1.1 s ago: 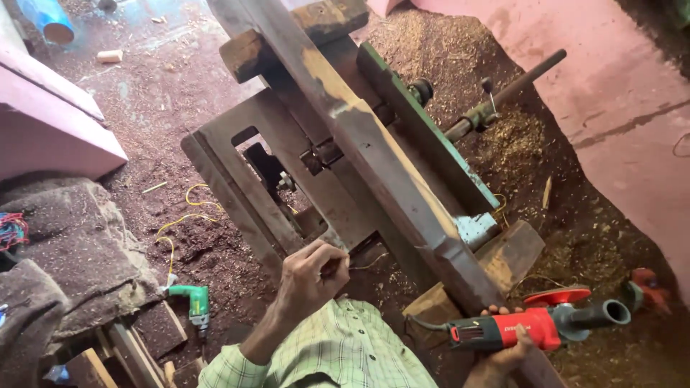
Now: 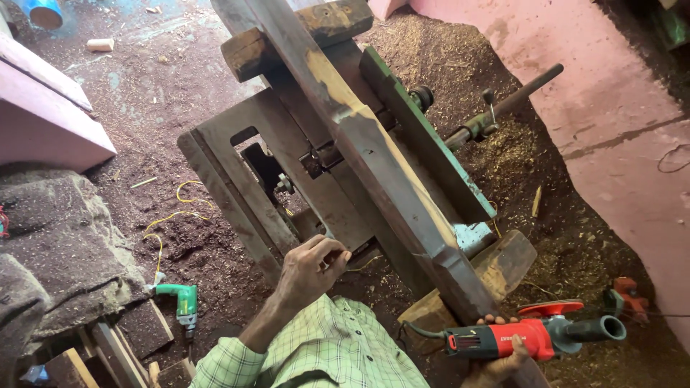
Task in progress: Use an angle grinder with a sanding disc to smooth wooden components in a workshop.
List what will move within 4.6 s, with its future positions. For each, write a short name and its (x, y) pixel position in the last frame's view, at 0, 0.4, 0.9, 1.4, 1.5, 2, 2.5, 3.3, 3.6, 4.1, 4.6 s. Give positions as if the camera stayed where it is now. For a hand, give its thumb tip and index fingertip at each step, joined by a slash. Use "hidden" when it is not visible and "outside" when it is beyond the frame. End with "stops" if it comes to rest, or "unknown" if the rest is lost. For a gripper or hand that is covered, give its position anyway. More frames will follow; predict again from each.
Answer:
red and black angle grinder: (526, 337) (527, 337) (525, 339) (525, 339) (525, 340) (526, 343) (527, 345) (530, 343) (534, 347) (534, 345) (500, 311)
left hand: (347, 256)/(342, 251) (345, 257)/(342, 250) (344, 256)/(342, 249) (342, 255)/(344, 248) (342, 254)/(343, 248) (345, 253)/(340, 253) (349, 253)/(338, 258) (446, 238)/(436, 195) (404, 176)/(389, 138) (322, 233)/(314, 226) (338, 280)/(339, 269)
right hand: (518, 337)/(514, 320) (519, 339)/(514, 320) (519, 338)/(514, 320) (518, 339)/(513, 321) (518, 340)/(512, 322) (518, 344)/(513, 326) (520, 344)/(515, 327) (522, 345)/(517, 326) (526, 348)/(521, 327) (528, 346)/(521, 328) (488, 319)/(490, 296)

